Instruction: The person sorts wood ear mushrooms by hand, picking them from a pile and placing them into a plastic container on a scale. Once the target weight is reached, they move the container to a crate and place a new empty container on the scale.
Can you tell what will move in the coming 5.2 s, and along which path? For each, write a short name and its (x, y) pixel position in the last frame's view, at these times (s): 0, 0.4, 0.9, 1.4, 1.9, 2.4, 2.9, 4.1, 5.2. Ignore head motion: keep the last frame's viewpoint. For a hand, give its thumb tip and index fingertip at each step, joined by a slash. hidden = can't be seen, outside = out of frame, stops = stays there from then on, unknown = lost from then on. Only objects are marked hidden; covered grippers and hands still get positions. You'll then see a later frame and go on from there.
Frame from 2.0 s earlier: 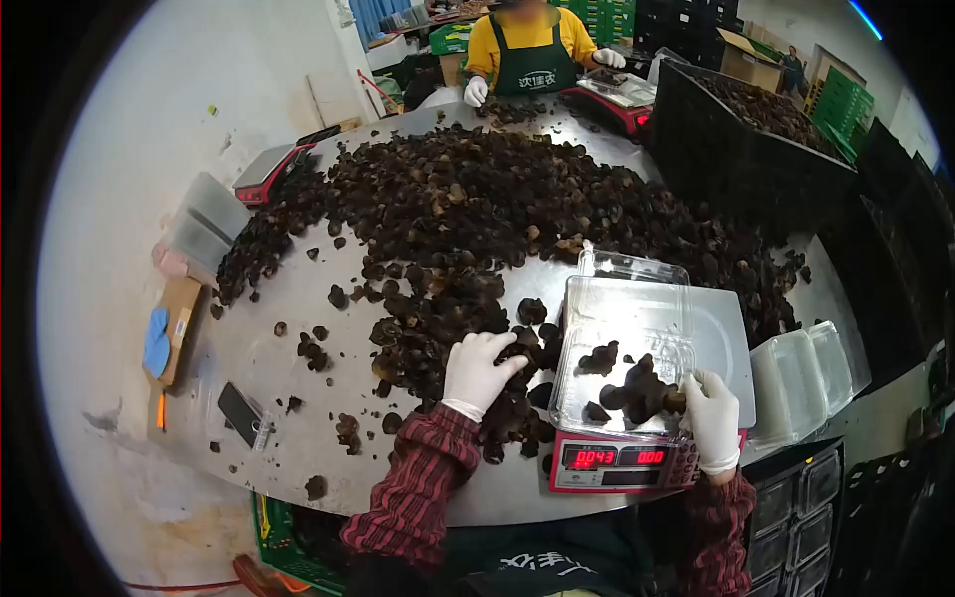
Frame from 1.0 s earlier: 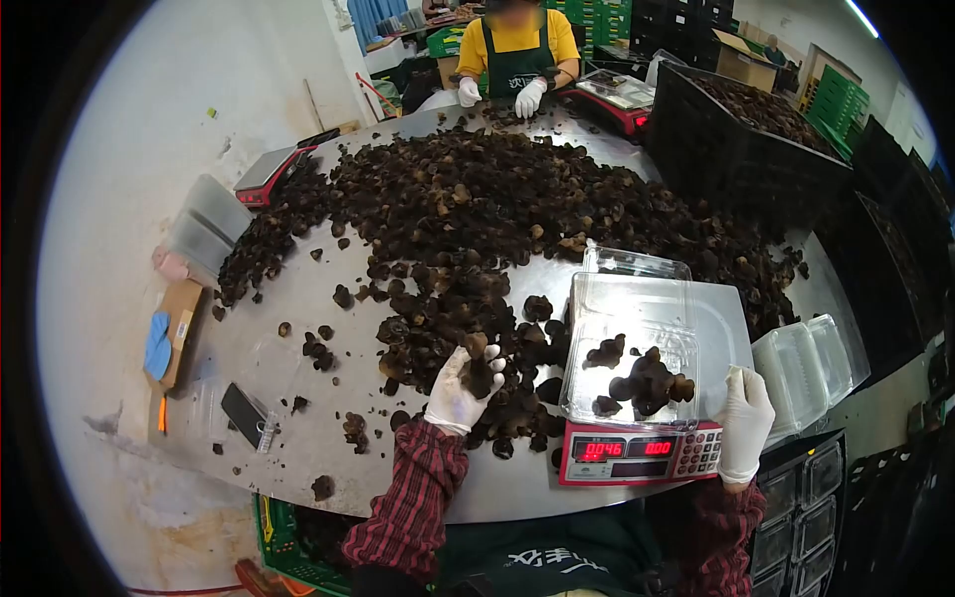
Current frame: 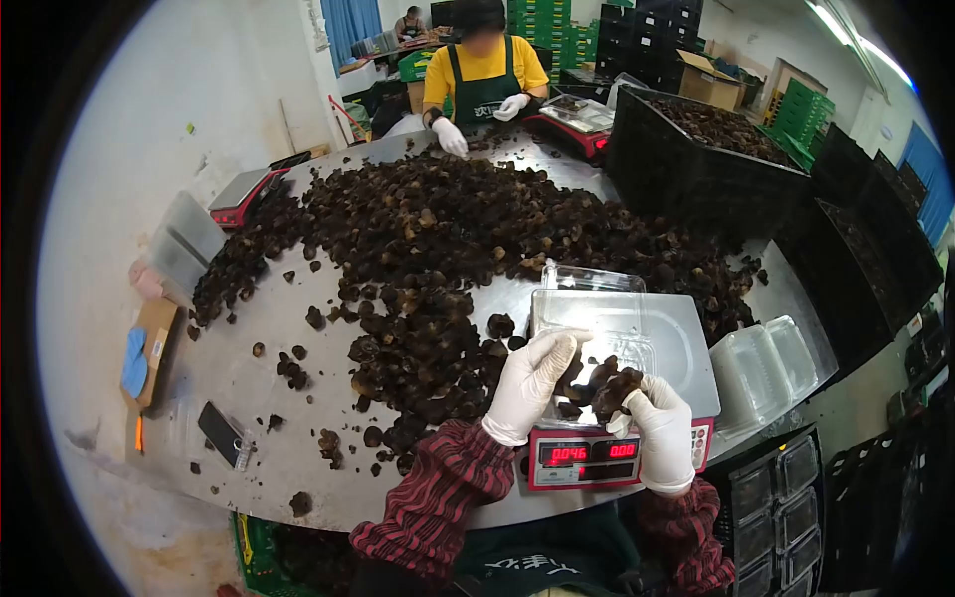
small bunch of brown wood ear mushrooms: (570, 370) (575, 401) (575, 401) (575, 401) hidden hidden hidden hidden hidden
handful of dark wood ear mushrooms: hidden hidden hidden (429, 442) (533, 365) (569, 384) (569, 384) hidden hidden
left hand: (572, 341)/(588, 342) (481, 452)/(489, 430) (394, 465)/(395, 441) (413, 440)/(417, 430) (507, 367)/(513, 350) (496, 433)/(490, 384) (457, 391)/(453, 386) (414, 470)/(401, 430) (535, 421)/(553, 377)
right hand: (628, 391)/(617, 382) (514, 458)/(515, 432) (462, 446)/(470, 391) (464, 439)/(462, 435) (593, 369)/(594, 362) (688, 375)/(690, 366) (649, 387)/(643, 385) (587, 395)/(608, 349) (594, 429)/(581, 406)

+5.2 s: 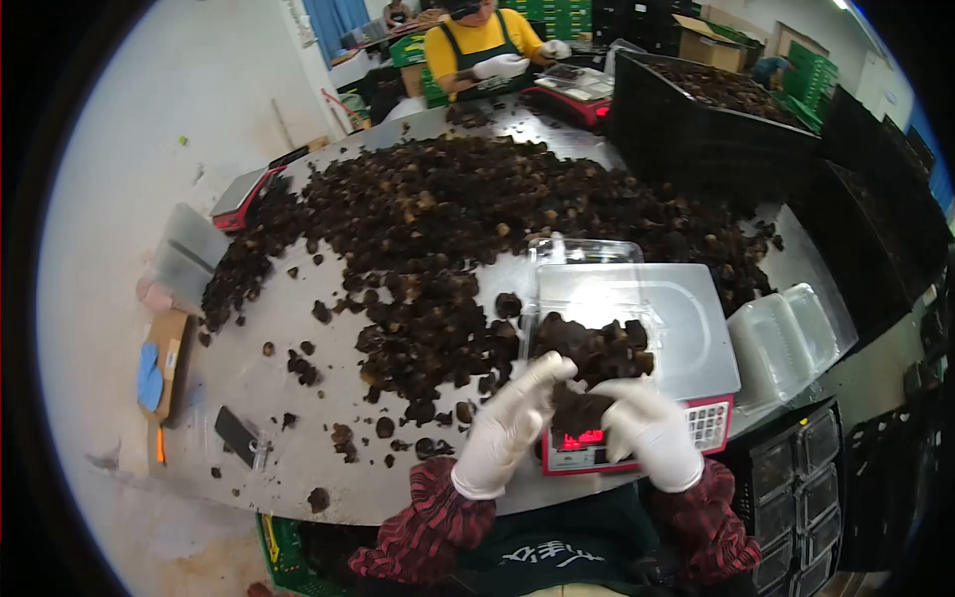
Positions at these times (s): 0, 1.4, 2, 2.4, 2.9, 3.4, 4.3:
left hand: (536, 412)/(557, 362) (559, 345)/(567, 315) (449, 342)/(452, 322) (564, 337)/(575, 311) (514, 351)/(521, 330) (470, 429)/(472, 410) (523, 302)/(532, 283)
right hand: (603, 416)/(590, 390) (689, 407)/(692, 403) (689, 368)/(691, 364) (681, 360)/(680, 356) (684, 368)/(684, 362) (680, 370)/(677, 367) (655, 381)/(661, 404)

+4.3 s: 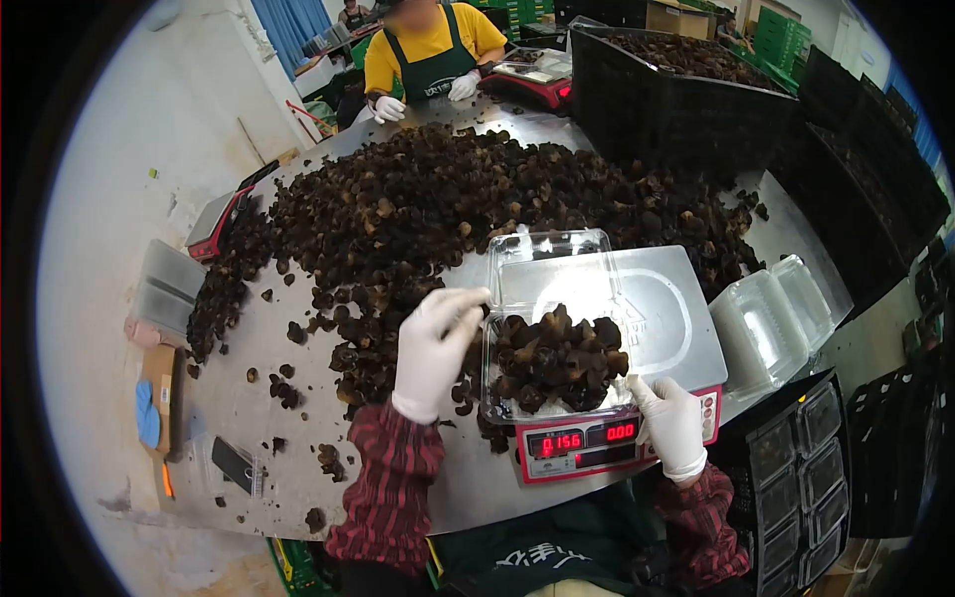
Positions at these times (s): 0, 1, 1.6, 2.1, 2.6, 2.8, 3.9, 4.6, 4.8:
clear plastic clamshell container: (555, 328) (555, 364) (832, 475) (825, 478) hidden hidden hidden hidden hidden
clear plastic clamshell container: hidden hidden hidden hidden hidden hidden (620, 327) (572, 331) (565, 331)
bunch of amber and dark wood ear mushrooms: hidden hidden hidden hidden hidden hidden hidden (540, 358) (598, 369)
left hand: (474, 315)/(482, 293) (493, 415)/(479, 368) (619, 545)/(639, 537) (589, 546)/(614, 539) (590, 544)/(605, 529) (585, 538)/(600, 525) (418, 331)/(411, 294) (472, 374)/(491, 348) (546, 393)/(569, 359)
right hand: (629, 383)/(640, 406) (629, 398)/(620, 414) (844, 521)/(833, 523) (749, 455)/(726, 466) (744, 348)/(746, 349) (743, 345)/(755, 348) (697, 360)/(706, 355) (634, 373)/(635, 371) (625, 368)/(625, 368)

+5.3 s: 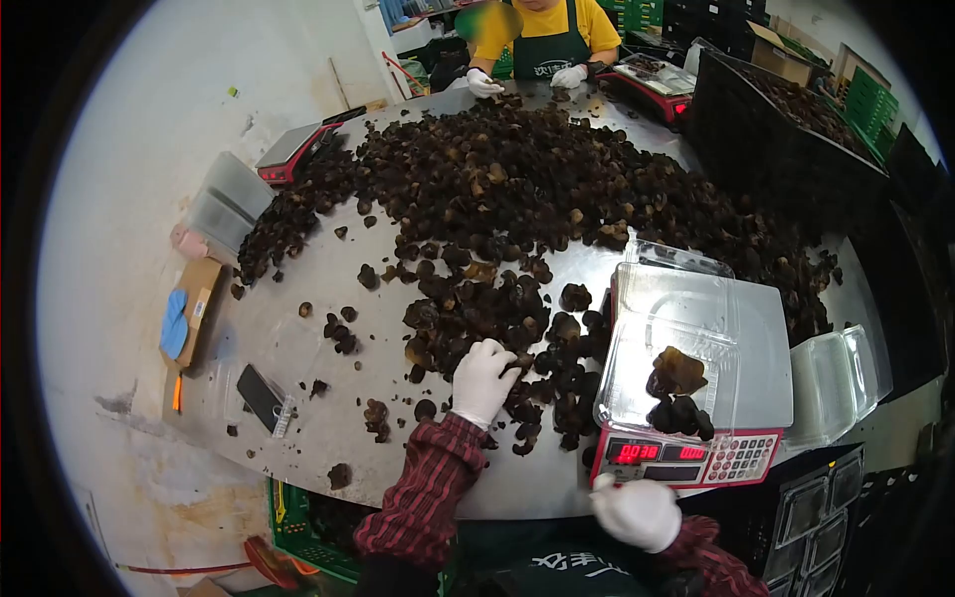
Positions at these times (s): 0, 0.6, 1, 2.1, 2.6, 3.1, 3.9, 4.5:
clump of dark wood ear mushrooms: hidden hidden (431, 318) (474, 408) (642, 362) (645, 377) hidden hidden
left hand: (515, 373)/(511, 364) (344, 458)/(339, 428) (433, 323)/(434, 304) (467, 416)/(471, 407) (643, 398)/(660, 368) (528, 327)/(531, 287) (695, 397)/(704, 385) (532, 371)/(541, 331)
right hand: (594, 496)/(612, 487) (510, 456)/(518, 449) (516, 453)/(519, 447) (521, 446)/(537, 443) (659, 428)/(682, 414) (767, 397)/(775, 390) (726, 399)/(742, 384) (748, 396)/(754, 390)

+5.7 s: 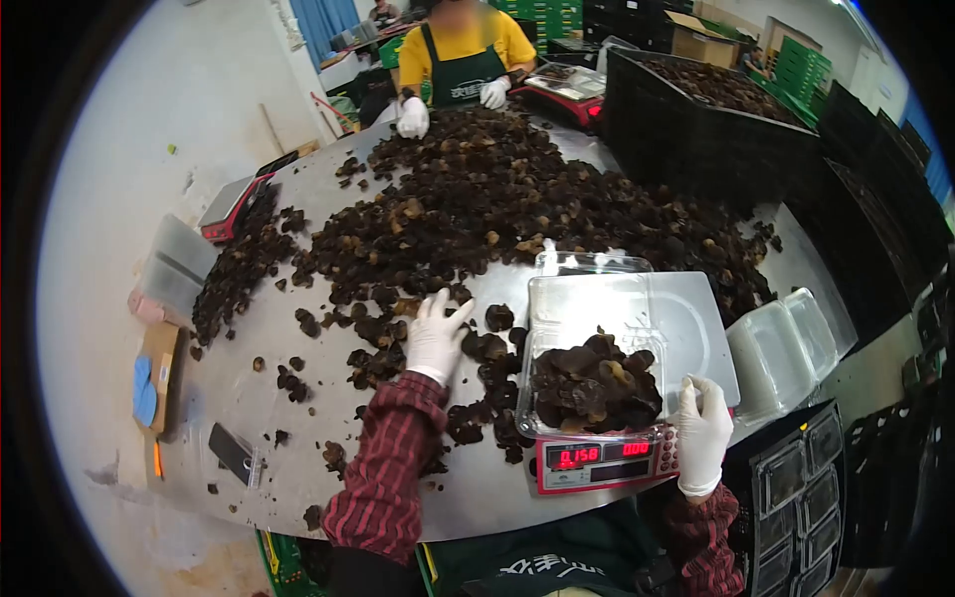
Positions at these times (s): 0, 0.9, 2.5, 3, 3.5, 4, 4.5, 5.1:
clear plastic clamshell container: (591, 355) (591, 355) (593, 396) (796, 445) (792, 478) hidden hidden hidden
light brown wood ear mushroom: hidden hidden hidden hidden hidden hidden (402, 308) (404, 273)
left hand: (457, 330)/(469, 302) (518, 385)/(530, 352) (530, 440)/(519, 411) (615, 489)/(614, 450) (607, 505)/(615, 492) (510, 463)/(514, 444) (451, 414)/(464, 387) (395, 276)/(400, 266)
right hand: (682, 389)/(691, 379) (684, 401)/(692, 389) (660, 432)/(646, 453) (820, 493)/(811, 496) (766, 507)/(755, 511) (759, 368)/(766, 370) (763, 367)/(768, 376) (766, 374)/(768, 380)

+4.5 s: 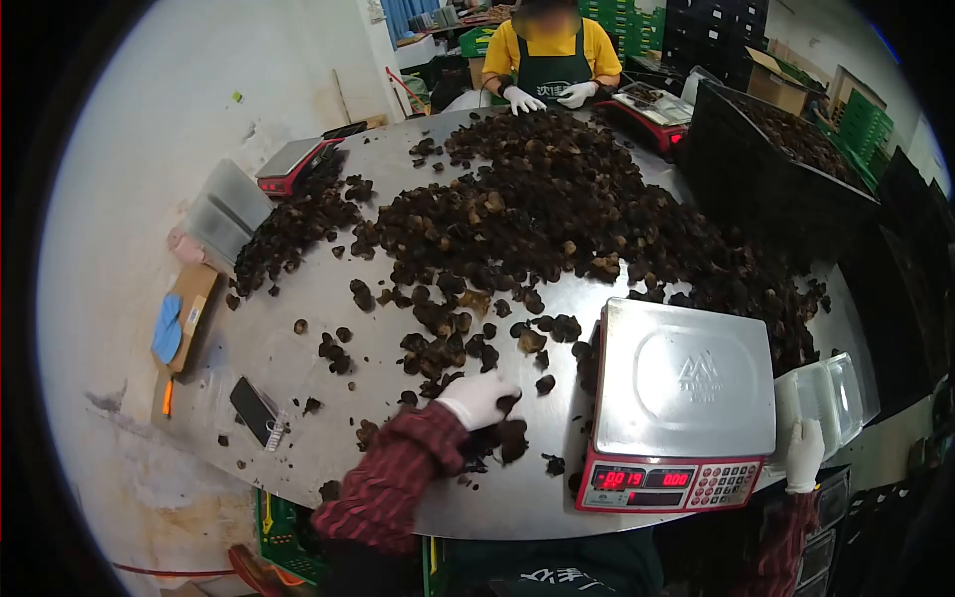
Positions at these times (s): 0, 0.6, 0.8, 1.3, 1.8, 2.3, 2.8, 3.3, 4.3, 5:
clear plastic clamshell container: hidden hidden hidden hidden hidden (736, 388) (694, 388) (693, 379) (671, 378) (679, 376)
light brown wood ear mushroom: (475, 301) (478, 265) (444, 211) (538, 338) (343, 501) hidden hidden hidden hidden hidden
handful of dark wood ear mushrooms: hidden hidden hidden hidden hidden hidden (516, 413) (539, 379) (670, 395) hidden
left hand: (504, 417)/(521, 391) (467, 266)/(475, 257) (445, 220)/(447, 207) (524, 338)/(539, 328) (341, 507)/(353, 493) (378, 494)/(372, 489) (507, 427)/(526, 415) (554, 396)/(564, 382) (502, 370)/(506, 356) (665, 394)/(686, 373)
right hand: (799, 421)/(801, 431) (800, 429)/(800, 435) (801, 430)/(801, 435) (799, 429)/(801, 434) (799, 427)/(806, 434) (721, 465)/(735, 459) (758, 448)/(777, 439) (739, 432)/(731, 437) (733, 421)/(732, 421) (731, 414)/(741, 399)

